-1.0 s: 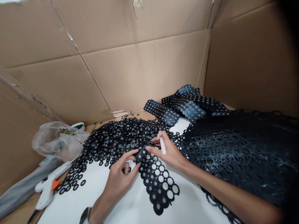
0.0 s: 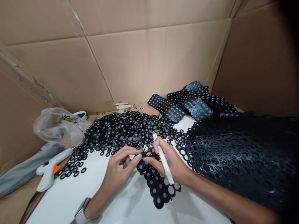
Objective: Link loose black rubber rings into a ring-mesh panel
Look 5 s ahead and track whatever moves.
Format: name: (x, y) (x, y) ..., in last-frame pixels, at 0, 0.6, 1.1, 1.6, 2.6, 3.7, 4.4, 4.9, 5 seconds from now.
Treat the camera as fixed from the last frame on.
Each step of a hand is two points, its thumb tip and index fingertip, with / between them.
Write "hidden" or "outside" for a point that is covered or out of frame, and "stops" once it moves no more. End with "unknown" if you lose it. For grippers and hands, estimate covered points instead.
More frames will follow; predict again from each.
left hand: (139, 155)/(142, 155) (140, 153)/(140, 160) (137, 150)/(140, 148) (140, 155)/(137, 161) (133, 149)/(135, 155) (137, 154)/(140, 148) (144, 160)/(147, 154) stops
right hand: (146, 159)/(157, 153) (145, 160)/(156, 153) (145, 158)/(158, 152) (145, 161)/(157, 155) (147, 160)/(156, 155) (145, 162)/(159, 149) (144, 167)/(159, 154) (145, 164)/(157, 154) (145, 163)/(157, 153)

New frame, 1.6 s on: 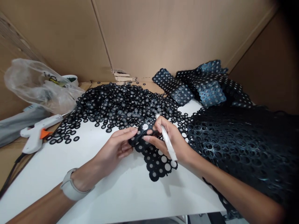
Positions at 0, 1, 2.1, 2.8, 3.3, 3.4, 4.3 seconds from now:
white pen-like tool: (167, 139) (162, 141) (168, 133) (164, 138) (163, 137) (165, 137) (169, 136)
left hand: (141, 131)/(134, 137) (132, 124)/(133, 131) (136, 130)/(140, 124) (143, 137)/(147, 131) (142, 137)/(146, 130) (142, 138)/(145, 130) (140, 135)/(141, 126)

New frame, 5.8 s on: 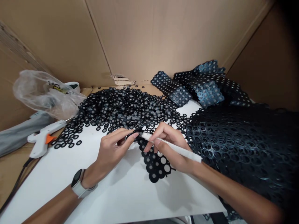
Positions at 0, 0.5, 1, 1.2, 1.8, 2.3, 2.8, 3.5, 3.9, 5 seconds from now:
white pen-like tool: (173, 147) (176, 128) (165, 139) (164, 141) (164, 145) (170, 133) (169, 136) (168, 127) (170, 132) (166, 138)
black rubber ring sheet strip: (154, 155) (155, 152) (154, 155) (154, 155) (154, 155) (155, 154) (156, 157) (155, 147) (153, 145) (155, 150)
left hand: (136, 135)/(136, 136) (137, 138)/(140, 134) (137, 138)/(142, 129) (138, 139)/(142, 131) (136, 137)/(141, 138) (84, 117)/(86, 112) unknown
right hand: (154, 139)/(153, 142) (157, 122)/(165, 122) (146, 141)/(157, 134) (147, 144)/(156, 137) (147, 142)/(156, 139) (155, 136)/(162, 127) (154, 139)/(162, 131) (152, 131)/(162, 122) (150, 135)/(163, 126) (151, 137)/(161, 133)

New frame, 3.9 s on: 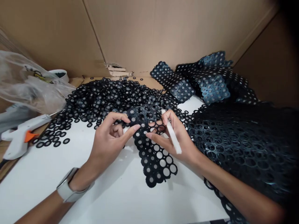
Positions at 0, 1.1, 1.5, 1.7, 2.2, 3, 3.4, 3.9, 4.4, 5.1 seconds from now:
white pen-like tool: (172, 133) (167, 139) (170, 131) (169, 132) (170, 130) (170, 135) (175, 129) (169, 133) (170, 129) (171, 134)
black rubber ring sheet strip: (152, 146) (154, 153) (156, 152) (156, 154) (158, 153) (155, 151) (158, 152) (158, 154) (155, 152) (155, 152)
left hand: (136, 125)/(128, 123) (127, 123)/(128, 129) (105, 101)/(111, 108) (111, 104)/(116, 111) (140, 131)/(143, 124) (118, 111)/(118, 106) (144, 134)/(148, 124) (141, 133)/(145, 129) (127, 115)/(124, 102) (127, 116)/(132, 126)
right hand: (148, 134)/(164, 125) (150, 136)/(161, 133) (154, 130)/(166, 126) (153, 131)/(165, 127) (151, 128)/(165, 124) (147, 133)/(165, 129) (152, 123)/(169, 123) (147, 135)/(164, 128) (148, 127)/(166, 122) (145, 136)/(166, 127)

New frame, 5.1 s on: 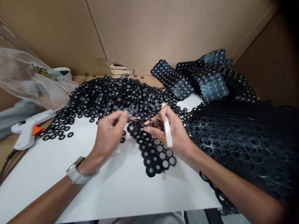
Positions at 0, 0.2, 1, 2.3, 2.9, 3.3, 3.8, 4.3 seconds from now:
white pen-like tool: (167, 128) (169, 123) (166, 129) (170, 125) (168, 130) (169, 129) (171, 130) (173, 122)
black rubber ring sheet strip: (152, 144) (153, 139) (150, 139) (150, 125) (149, 127) (148, 127) (148, 125) (153, 117)
left hand: (126, 111)/(131, 121) (121, 106)/(120, 97) (136, 123)/(139, 129) (122, 108)/(122, 98) (138, 129)/(143, 124) (138, 132)/(145, 119) (131, 113)/(135, 118) (137, 121)/(140, 114)
right hand: (143, 129)/(163, 122) (147, 122)/(166, 117) (141, 136)/(161, 123) (145, 124)/(168, 118) (142, 133)/(162, 124) (143, 130)/(164, 123) (143, 132)/(166, 124) (149, 119)/(169, 118)

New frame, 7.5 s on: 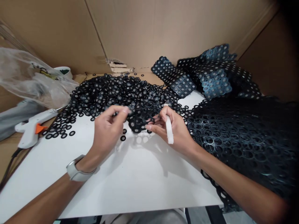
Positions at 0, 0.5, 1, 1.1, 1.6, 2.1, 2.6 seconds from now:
white pen-like tool: (169, 126) (170, 123) (169, 124) (170, 125) (166, 132) (169, 123) (201, 119)
black rubber ring sheet strip: (145, 116) (148, 117) (147, 116) (148, 117) (146, 119) (147, 114) (152, 119)
left hand: (126, 109)/(128, 114) (143, 125)/(145, 119) (142, 126)/(145, 117) (142, 127)/(144, 117) (137, 118)/(139, 127) (129, 110)/(132, 108) (137, 127)/(145, 125)
right hand: (144, 128)/(165, 121) (149, 121)/(167, 118) (145, 129)/(163, 119) (145, 128)/(164, 120) (146, 136)/(161, 126) (146, 121)/(164, 120) (177, 96)/(181, 121)

